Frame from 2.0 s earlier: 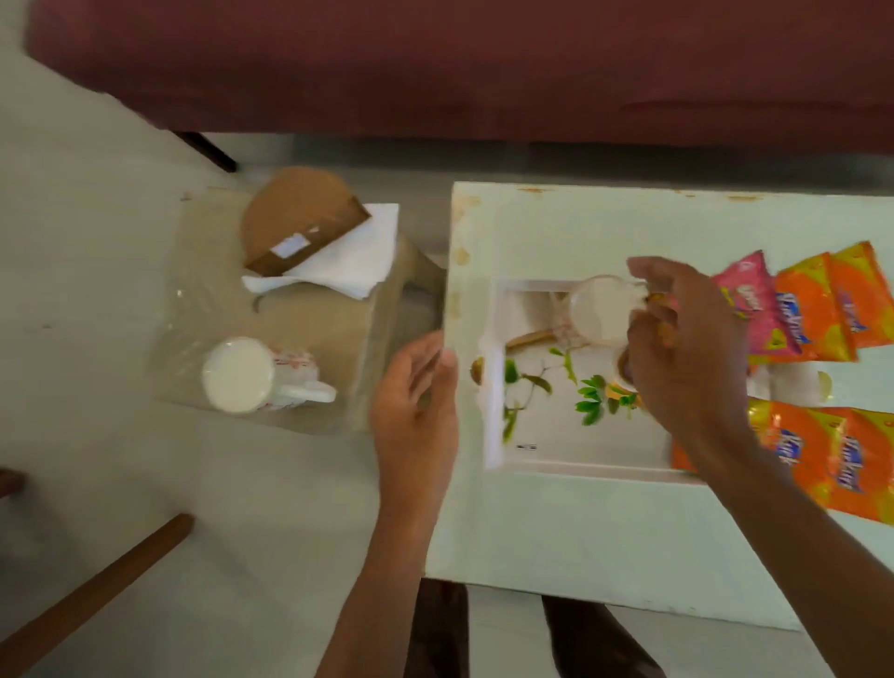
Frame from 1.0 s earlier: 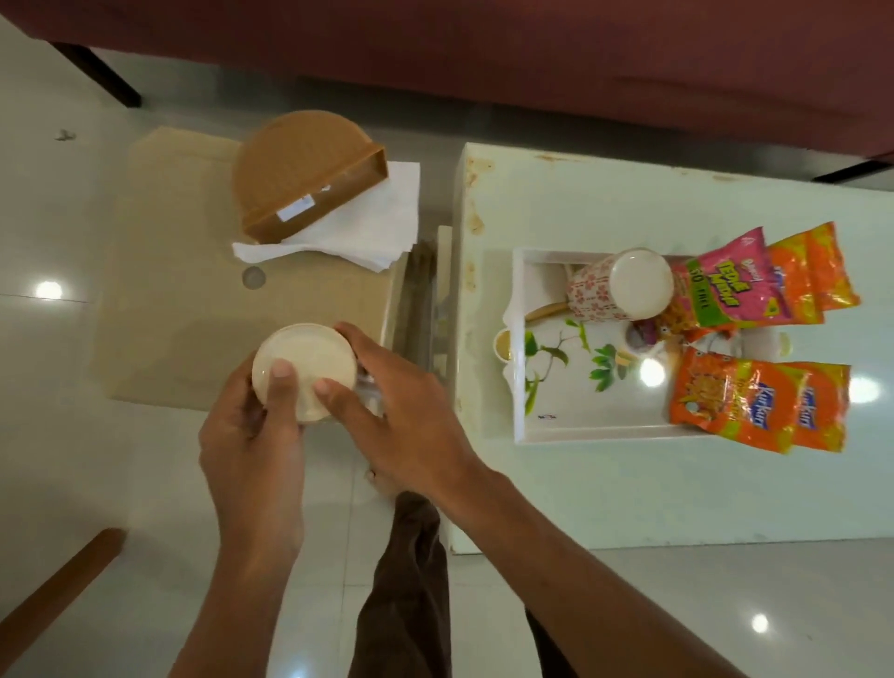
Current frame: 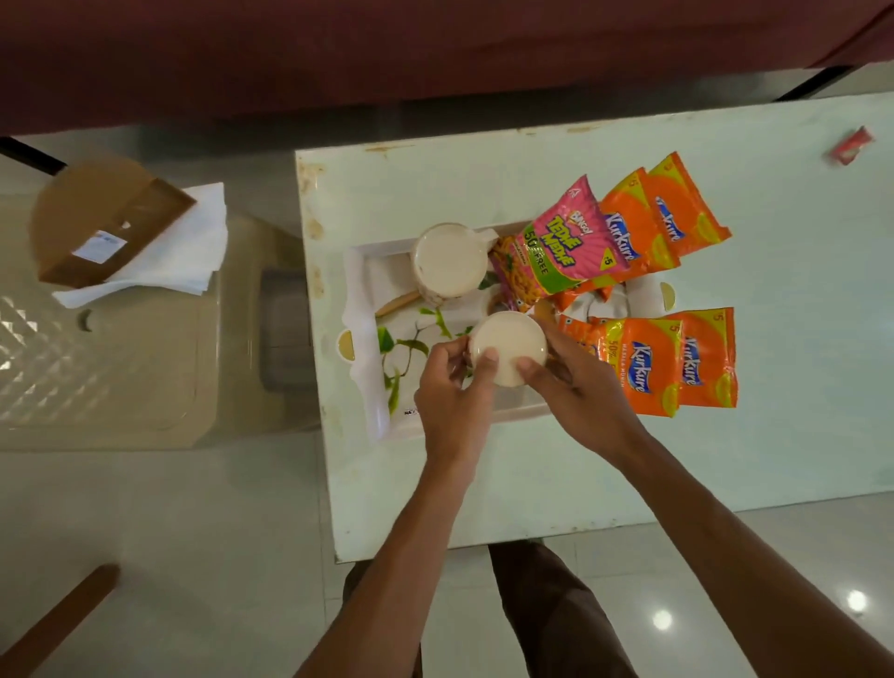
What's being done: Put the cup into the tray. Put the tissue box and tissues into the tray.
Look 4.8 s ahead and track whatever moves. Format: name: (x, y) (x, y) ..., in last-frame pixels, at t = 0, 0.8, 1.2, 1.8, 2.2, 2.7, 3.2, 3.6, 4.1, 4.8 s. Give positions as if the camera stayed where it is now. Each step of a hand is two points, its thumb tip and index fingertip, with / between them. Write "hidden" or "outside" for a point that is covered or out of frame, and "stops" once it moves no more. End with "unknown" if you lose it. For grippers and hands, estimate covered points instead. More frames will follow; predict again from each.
white mug with red flowers: (507, 348) (503, 366) (504, 376) (513, 374) stops
white mug with red flowers: (450, 261) (450, 261) (450, 261) (448, 261) (480, 280) (495, 282) stops
brown semicircular tissue holder: (105, 221) (105, 221) (105, 221) (105, 221) (105, 221) (105, 221) (105, 221) (105, 216) (110, 186) (372, 325)
left hand: (488, 353)/(473, 345) (483, 362)/(466, 348) (484, 373)/(468, 359) (425, 243)/(426, 230) (452, 279)/(450, 260) (390, 274)/(383, 260) (9, 336)/(19, 317) (5, 227)/(20, 218) (38, 208)/(1, 175) (292, 279)/(347, 277)
right hand: (520, 362)/(522, 313) (511, 381)/(523, 335) (511, 389)/(523, 343) (458, 245)/(468, 219) (496, 257)/(488, 232) (543, 224)/(527, 208) (282, 243)/(268, 231) (66, 222)/(96, 190) (42, 176)/(126, 154) (343, 293)/(377, 260)

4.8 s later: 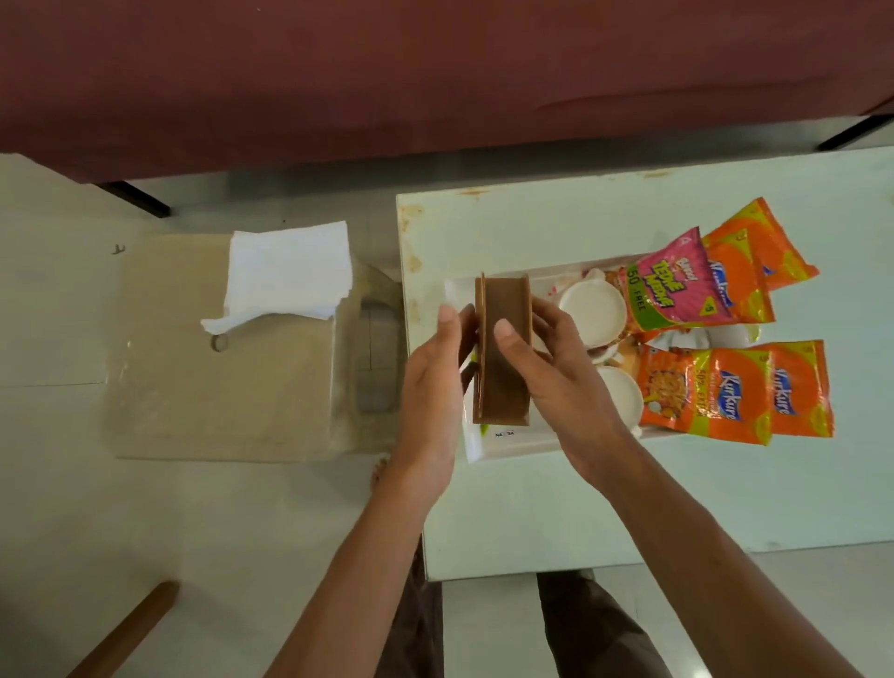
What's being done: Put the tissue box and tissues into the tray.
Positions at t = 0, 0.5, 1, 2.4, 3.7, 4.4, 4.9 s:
brown semicircular tissue holder: (503, 350) (508, 352) (505, 368) stops
white tissues: (286, 274) (286, 274) (286, 274) (303, 276) (530, 351) (511, 368) (507, 378)
left hand: (452, 308)/(501, 306) (464, 338)/(510, 336) (468, 329)/(498, 338) (261, 270)/(253, 278) (483, 340)/(562, 286) (493, 335)/(522, 332) (487, 320)/(509, 295)
right hand: (504, 321)/(514, 292) (593, 309)/(514, 327) (581, 301)/(509, 328) (324, 272)/(348, 269) (549, 390)/(543, 350) (521, 398)/(531, 385) (647, 395)/(660, 369)

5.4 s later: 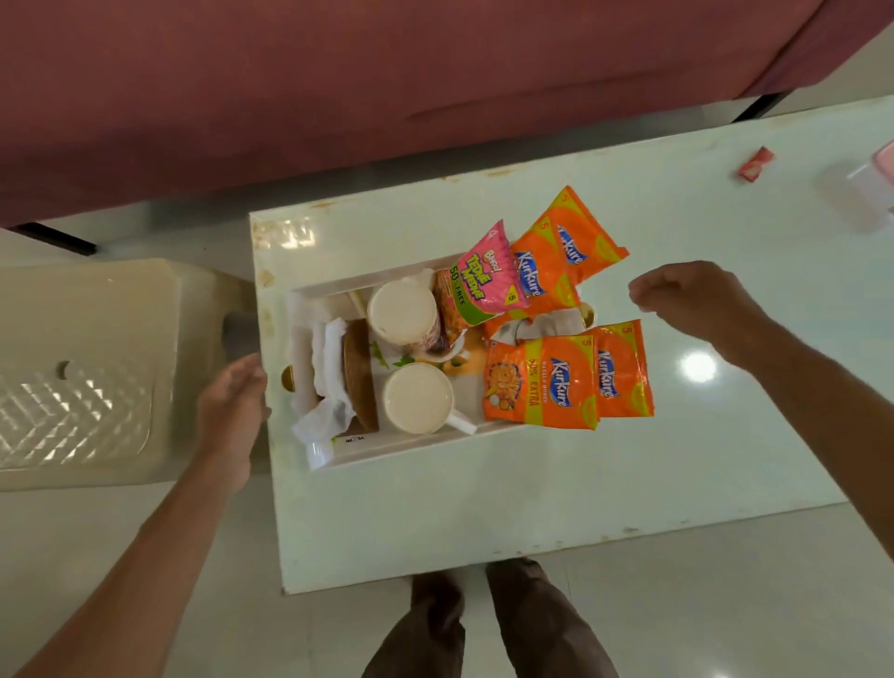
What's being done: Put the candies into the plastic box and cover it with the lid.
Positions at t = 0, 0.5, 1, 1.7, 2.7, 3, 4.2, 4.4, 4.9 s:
white mug with red flowers: (419, 397) (419, 397) (424, 398) (483, 397) (627, 374) (617, 375) (636, 370) stops
white mug with red flowers: (405, 313) (405, 313) (407, 313) (469, 302) (617, 282) (610, 285) (619, 285) stops
brown semicircular tissue holder: (356, 376) (356, 376) (358, 375) (408, 368) (556, 348) (551, 348) (564, 339) stops
white tissues: (328, 384) (328, 384) (330, 380) (384, 373) (541, 351) (535, 351) (539, 342) stops
white printed serving tray: (436, 354) (434, 355) (440, 354) (496, 349) (632, 330) (624, 329) (604, 331) stops
left hand: (261, 370)/(263, 355) (277, 365)/(291, 356) (293, 368)/(291, 360) (336, 354)/(332, 342) (481, 335)/(476, 324) (479, 338)/(472, 327) outside/(884, 393) outside outside
right hand: (639, 295)/(628, 294) (586, 309)/(575, 300) (576, 317)/(572, 292) (642, 314)/(637, 291) (778, 284)/(767, 272) (774, 287)/(765, 275) outside outside outside

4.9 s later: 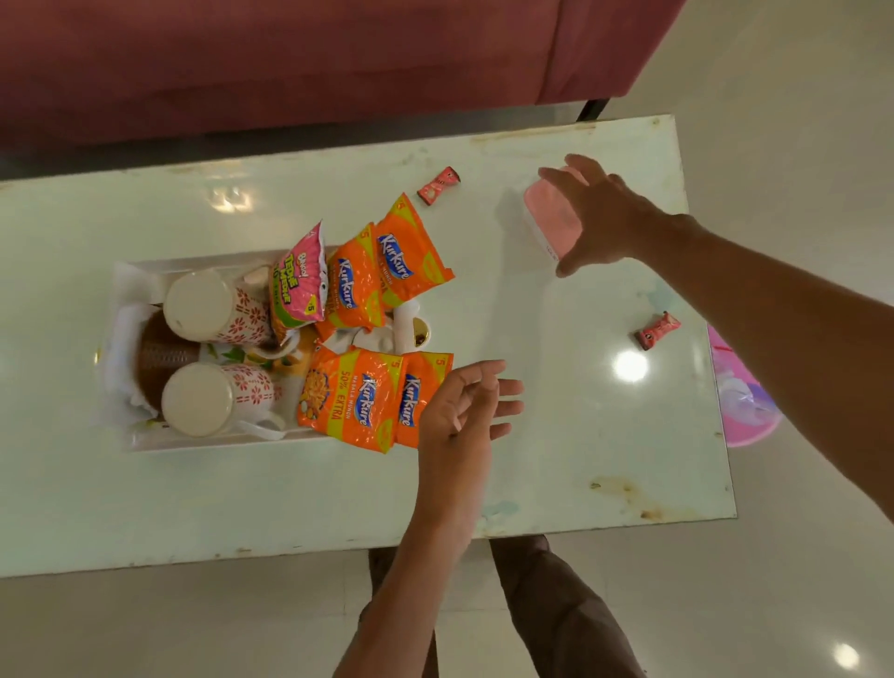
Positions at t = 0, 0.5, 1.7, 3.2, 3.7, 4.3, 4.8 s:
clear plastic box: (546, 224) (512, 323) (469, 393) (472, 406) (484, 397) (475, 390) (448, 391)
pink plastic lid: (557, 214) (552, 317) (563, 358) stops
red wrapped candy: (657, 330) (657, 330) (657, 330) (472, 387) (470, 376) (460, 369) (435, 364)
blue wrapped candy: (635, 219) (635, 219) (635, 219) (635, 219) (635, 219) (634, 244) (448, 393)
left hand: (490, 377)/(504, 368) (438, 309)/(473, 299) (423, 339)/(476, 333) (427, 355)/(478, 355) (442, 338)/(495, 348) (429, 337)/(479, 338) (398, 341)/(451, 340)
right hand: (560, 280)/(546, 174) (527, 400)/(539, 241) (536, 409)/(568, 304) (475, 414)/(463, 361) (617, 264)/(630, 245) (616, 253)/(625, 238) (438, 418)/(447, 382)

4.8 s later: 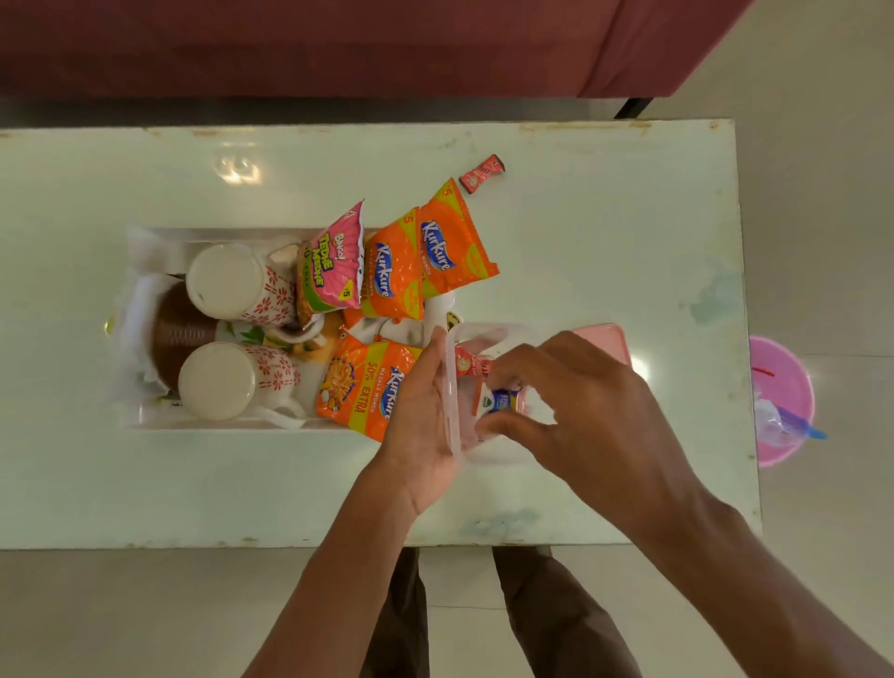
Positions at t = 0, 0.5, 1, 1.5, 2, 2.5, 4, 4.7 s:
clear plastic box: (486, 393) (479, 420) (397, 427) (366, 415) (418, 388) (486, 413) (530, 406) (590, 437)
pink plastic lid: (603, 345) (603, 345) (603, 345) (603, 345) (603, 345) (603, 345) (568, 401) (596, 430)
red wrapped candy: (472, 363) (467, 390) (380, 391) (350, 380) (408, 356) (475, 374) hidden hidden
blue wrapped candy: (501, 400) (476, 422) (396, 429) (365, 413) (416, 387) (479, 409) hidden hidden
red wrapped candy: (482, 173) (482, 173) (482, 173) (492, 178) (388, 405) (465, 456) hidden hidden
left hand: (440, 336)/(495, 340) (431, 359)/(485, 369) (340, 366)/(410, 361) (309, 364)/(369, 353) (368, 328)/(430, 330) (439, 342)/(492, 348) (490, 369)/(527, 359) (562, 380)/(557, 367)
right hand: (488, 425)/(502, 388) (482, 410)/(512, 386) (506, 190)/(512, 163) (492, 180)/(494, 172) (396, 435)/(388, 407) (474, 480)/(483, 442) (527, 435)/(582, 350) (672, 405)/(620, 376)

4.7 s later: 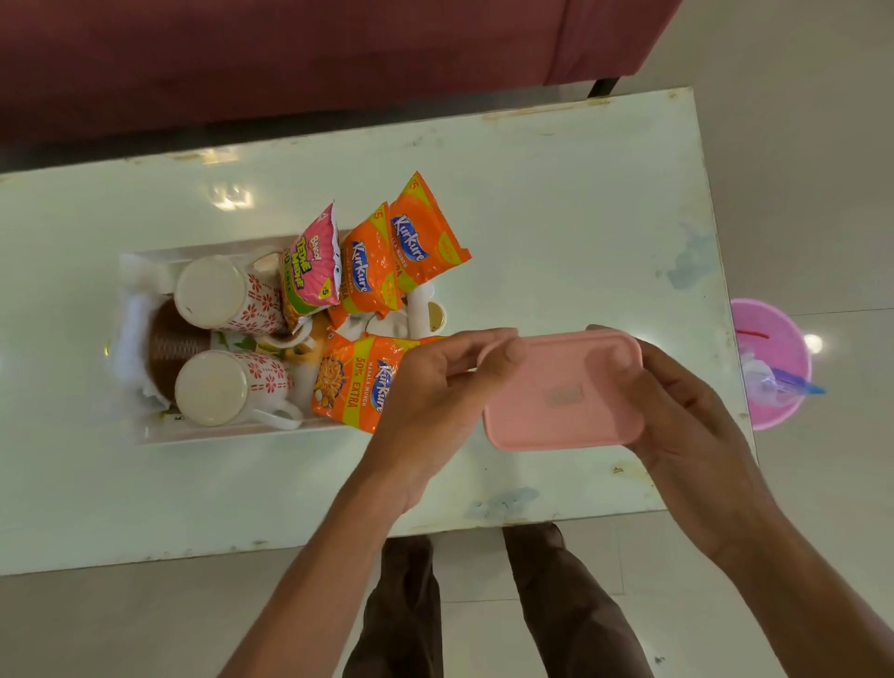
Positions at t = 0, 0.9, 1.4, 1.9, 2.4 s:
clear plastic box: (559, 398) (561, 392) (562, 287) (520, 306) (510, 311)
pink plastic lid: (563, 390) (567, 382) (567, 278) (524, 299) (515, 304)
left hand: (524, 346)/(525, 337) (546, 408)/(514, 354) (544, 276)/(530, 286) (521, 289)/(500, 286) (512, 297)/(485, 294)
right hand: (627, 355)/(585, 338) (597, 328)/(596, 401) (597, 265)/(589, 253) (557, 303)/(540, 300) (548, 301)/(535, 301)

